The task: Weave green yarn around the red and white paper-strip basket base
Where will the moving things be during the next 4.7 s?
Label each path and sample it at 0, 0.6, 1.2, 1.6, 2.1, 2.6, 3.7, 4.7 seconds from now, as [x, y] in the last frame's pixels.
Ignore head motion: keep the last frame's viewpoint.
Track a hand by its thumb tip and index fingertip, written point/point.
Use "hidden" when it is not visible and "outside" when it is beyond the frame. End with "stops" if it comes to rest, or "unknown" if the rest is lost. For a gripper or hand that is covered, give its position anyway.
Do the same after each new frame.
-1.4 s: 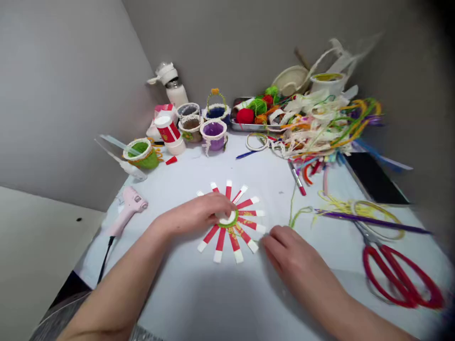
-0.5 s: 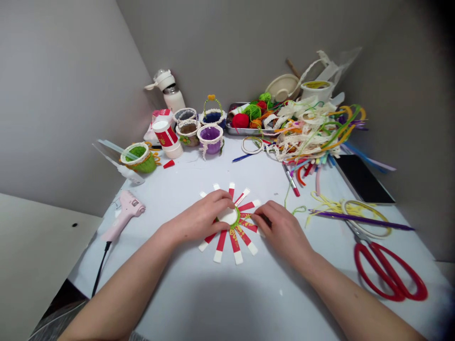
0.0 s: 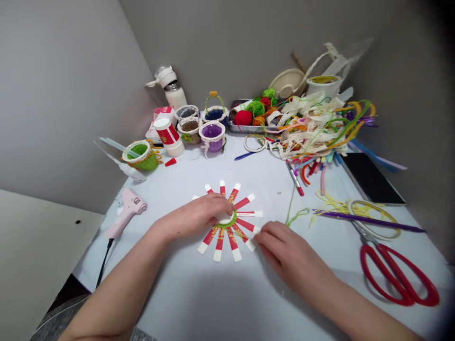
green yarn strand: [254, 239] [259, 244] [254, 219] [254, 218] [254, 250] [261, 238] [255, 223] [260, 228]
left hand: [216, 217]/[233, 221] [218, 217]/[233, 221] [228, 229]/[242, 225] [232, 226]/[242, 216] [219, 218]/[234, 219] [219, 218]/[233, 220] [220, 213]/[234, 219] [224, 219]/[237, 228]
right hand: [264, 240]/[255, 247] [267, 246]/[263, 256] [256, 215]/[259, 224] [257, 215]/[259, 224] [265, 252]/[261, 265] [268, 240]/[265, 250] [264, 224]/[254, 226] [265, 226]/[263, 234]

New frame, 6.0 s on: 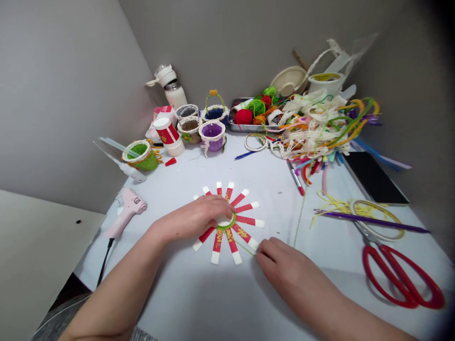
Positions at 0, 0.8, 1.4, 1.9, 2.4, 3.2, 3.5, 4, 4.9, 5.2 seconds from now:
red and white paper-strip basket base: [225, 219] [232, 226] [229, 220] [225, 220] [225, 221] [232, 221] [229, 219] [226, 220] [231, 225] [232, 221]
green yarn strand: [257, 255] [259, 215] [259, 220] [256, 253] [264, 237] [259, 216] [259, 220] [259, 251] [259, 212] [259, 213]
left hand: [218, 218]/[233, 226] [226, 227]/[238, 236] [221, 221]/[238, 223] [216, 220]/[234, 228] [219, 221]/[236, 229] [230, 227]/[238, 226] [223, 221]/[235, 222] [216, 220]/[232, 228] [223, 225]/[231, 237] [231, 228]/[242, 218]
right hand: [272, 260]/[266, 275] [262, 213]/[262, 220] [263, 219]/[258, 223] [267, 255]/[264, 268] [276, 242]/[267, 251] [264, 215]/[261, 222] [268, 219]/[259, 223] [272, 255]/[266, 268] [264, 212]/[260, 218] [264, 213]/[260, 219]

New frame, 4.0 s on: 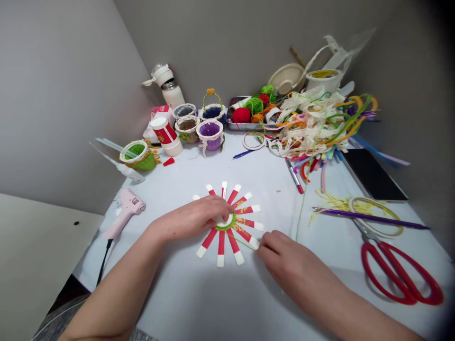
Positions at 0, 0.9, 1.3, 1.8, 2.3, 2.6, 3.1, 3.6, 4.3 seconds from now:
red and white paper-strip basket base: [225, 220] [229, 224] [230, 220] [225, 218] [227, 220] [228, 222] [233, 225] [230, 220] [227, 219]
green yarn strand: [258, 250] [258, 211] [258, 212] [255, 234] [261, 246] [258, 226] [258, 213] [259, 217] [251, 261]
left hand: [215, 219]/[230, 227] [222, 225]/[230, 236] [230, 227]/[241, 217] [221, 217]/[232, 225] unknown
right hand: [272, 254]/[265, 267] [263, 211]/[259, 217] [263, 212]/[259, 217] [266, 237]/[257, 245] [278, 252]/[267, 263] [267, 227]/[263, 235] [262, 213]/[260, 221] [264, 217]/[259, 222] [270, 268]/[258, 278]

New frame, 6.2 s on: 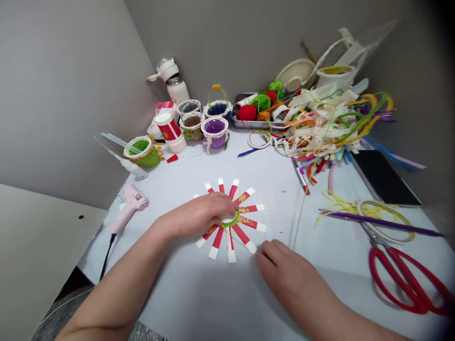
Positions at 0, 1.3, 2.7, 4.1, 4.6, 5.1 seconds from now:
red and white paper-strip basket base: [228, 217] [230, 217] [235, 227] [228, 215] [233, 220] [236, 221]
green yarn strand: [257, 255] [259, 223] [262, 214] [265, 244] [264, 226] [262, 212]
left hand: [217, 217]/[236, 222] [226, 217]/[239, 221] [232, 233]/[245, 236] [219, 214]/[234, 223] [229, 220]/[239, 231] [238, 231]/[246, 227]
right hand: [276, 261]/[266, 274] [265, 224]/[258, 228] [266, 215]/[263, 220] [284, 252]/[274, 263] [266, 223]/[267, 230] [265, 212]/[266, 220]

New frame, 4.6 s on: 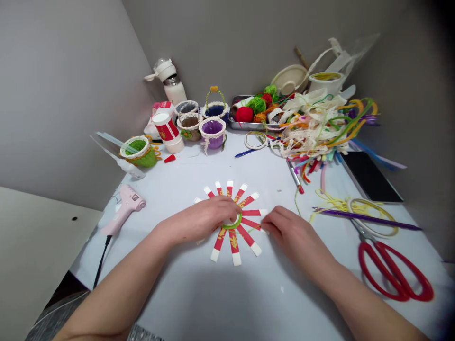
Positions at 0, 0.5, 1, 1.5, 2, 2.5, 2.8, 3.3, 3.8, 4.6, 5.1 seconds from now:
green yarn strand: [261, 224] [259, 210] [257, 226] [258, 254] [262, 214] [259, 214] [257, 215] [257, 253] [260, 225] [259, 214] [259, 234]
left hand: [227, 218]/[237, 230] [236, 230]/[244, 225] [217, 218]/[237, 220] [214, 217]/[233, 221] [225, 222]/[238, 233] [233, 228]/[243, 220] [230, 222]/[241, 216] [220, 213]/[234, 219] [224, 218]/[235, 227] [237, 224]/[245, 218] [218, 215]/[235, 218]
right hand: [263, 221]/[264, 228] [262, 210]/[262, 219] [261, 224]/[257, 231] [276, 257]/[269, 269] [264, 215]/[263, 222] [264, 214]/[261, 219] [262, 217]/[258, 222] [271, 256]/[265, 268] [266, 224]/[264, 233] [263, 213]/[260, 218] [268, 237]/[264, 246]

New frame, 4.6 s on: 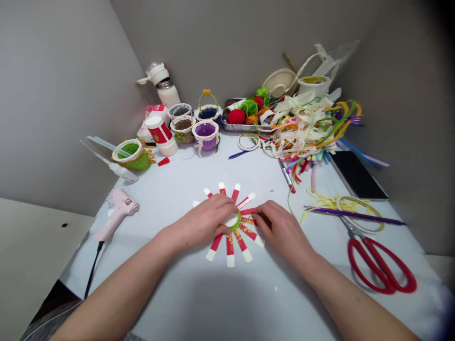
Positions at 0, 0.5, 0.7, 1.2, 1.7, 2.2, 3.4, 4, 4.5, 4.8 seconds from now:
green yarn strand: [253, 214] [253, 234] [251, 249] [258, 235] [253, 218] [253, 215] [256, 221] [253, 219] [249, 241] [252, 252]
left hand: [231, 225]/[238, 219] [213, 217]/[229, 219] [219, 217]/[230, 221] [218, 218]/[230, 224] [225, 228]/[234, 234] [232, 226]/[239, 214] [219, 221]/[236, 224] [236, 228]/[240, 217] [221, 218]/[236, 222] [223, 218]/[234, 223]
right hand: [257, 213]/[254, 219] [262, 236]/[257, 246] [266, 251]/[261, 265] [266, 239]/[262, 249] [255, 215]/[259, 224] [258, 215]/[251, 218] [257, 222]/[260, 230] [255, 217]/[257, 224] [260, 244]/[251, 251] [270, 255]/[261, 266]

